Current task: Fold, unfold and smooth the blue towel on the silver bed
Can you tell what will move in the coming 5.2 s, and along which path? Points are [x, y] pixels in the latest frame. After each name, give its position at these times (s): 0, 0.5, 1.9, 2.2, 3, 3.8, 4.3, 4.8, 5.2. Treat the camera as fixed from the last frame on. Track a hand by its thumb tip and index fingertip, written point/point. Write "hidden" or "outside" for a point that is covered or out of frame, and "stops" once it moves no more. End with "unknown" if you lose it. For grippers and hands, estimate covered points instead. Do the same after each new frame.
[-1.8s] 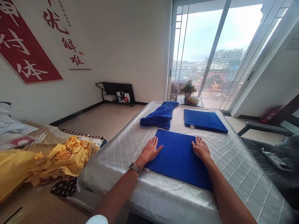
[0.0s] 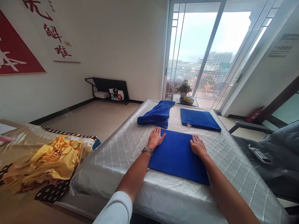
left hand: [165, 133]/[160, 127] [165, 133]/[160, 127] [164, 141]/[158, 134] [164, 141]/[158, 134] [191, 159]/[188, 148] [161, 153]/[156, 143] [199, 174]/[196, 159] [163, 163]/[157, 149] [165, 166]/[158, 149]
right hand: [191, 140]/[193, 135] [191, 145]/[194, 140] [192, 145]/[193, 139] [192, 155]/[195, 148] [193, 158]/[195, 150] [193, 167]/[196, 158] stops

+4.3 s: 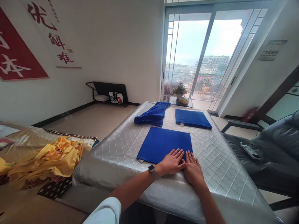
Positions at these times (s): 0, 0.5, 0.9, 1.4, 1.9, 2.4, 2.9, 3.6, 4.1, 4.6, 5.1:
left hand: [187, 165]/[186, 153] [156, 157]/[151, 145] [158, 159]/[152, 145] [158, 160]/[152, 145] [180, 156]/[176, 145] [169, 152]/[164, 142] [155, 151]/[151, 141] [155, 152]/[151, 142] [183, 142]/[180, 135] [169, 133]/[164, 129] [160, 132]/[155, 127]
right hand: [184, 161]/[186, 153] [183, 161]/[186, 153] [184, 161]/[187, 153] [181, 148]/[184, 142] stops

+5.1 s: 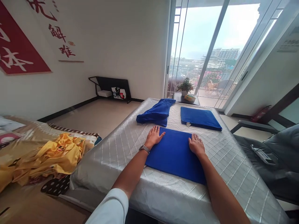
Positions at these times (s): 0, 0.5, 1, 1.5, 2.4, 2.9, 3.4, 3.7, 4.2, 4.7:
left hand: [164, 132]/[158, 127] [164, 132]/[159, 127] [167, 132]/[162, 126] [190, 147]/[187, 139] [165, 141]/[159, 133] [165, 139]/[159, 131] [196, 163]/[193, 150] [166, 154]/[163, 143] [159, 154]/[154, 142] [200, 177]/[196, 160]

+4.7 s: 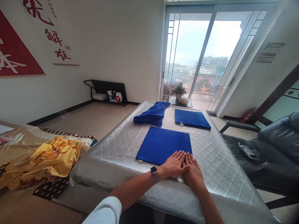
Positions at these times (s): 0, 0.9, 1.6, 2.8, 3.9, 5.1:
left hand: [190, 167]/[188, 154] [157, 160]/[151, 146] [157, 160]/[151, 146] [173, 145]/[170, 138] [155, 140]/[151, 134] [170, 134]/[167, 129]
right hand: [185, 165]/[183, 155] [184, 163]/[187, 154] [183, 146]/[185, 140] [183, 146]/[185, 140] [182, 137]/[185, 133] [183, 137]/[185, 133]

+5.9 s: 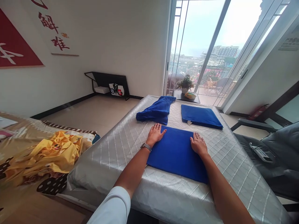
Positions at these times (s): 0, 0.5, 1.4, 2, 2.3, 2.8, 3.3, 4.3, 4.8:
left hand: [166, 130]/[161, 124] [166, 130]/[161, 124] [185, 144]/[180, 136] [164, 136]/[158, 130] [164, 137]/[158, 130] [172, 142]/[169, 133] [195, 138]/[192, 133] [166, 131]/[161, 125] [166, 130]/[161, 124]
right hand: [191, 138]/[194, 133] [191, 142]/[195, 137] [191, 142]/[194, 137] [192, 142]/[194, 137] [192, 137]/[194, 133] [191, 138]/[194, 133] [192, 140]/[193, 133] [193, 139]/[195, 133] [191, 145]/[194, 139]

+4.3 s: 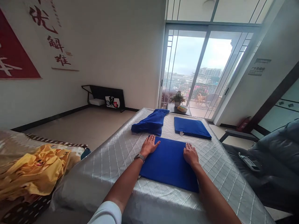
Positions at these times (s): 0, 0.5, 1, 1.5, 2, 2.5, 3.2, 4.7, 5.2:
left hand: [160, 142]/[155, 136] [160, 141]/[155, 135] [186, 158]/[182, 150] [156, 153]/[151, 145] [156, 152]/[151, 144] [194, 180]/[191, 165] [153, 171]/[150, 157] [149, 178]/[145, 176] [150, 180]/[145, 175]
right hand: [185, 149]/[187, 144] [184, 155]/[187, 149] [184, 155]/[187, 149] [184, 154]/[187, 149] [184, 172]/[187, 163] [187, 176]/[186, 165] [185, 174]/[187, 164] [187, 187]/[185, 186] [189, 188]/[186, 184]

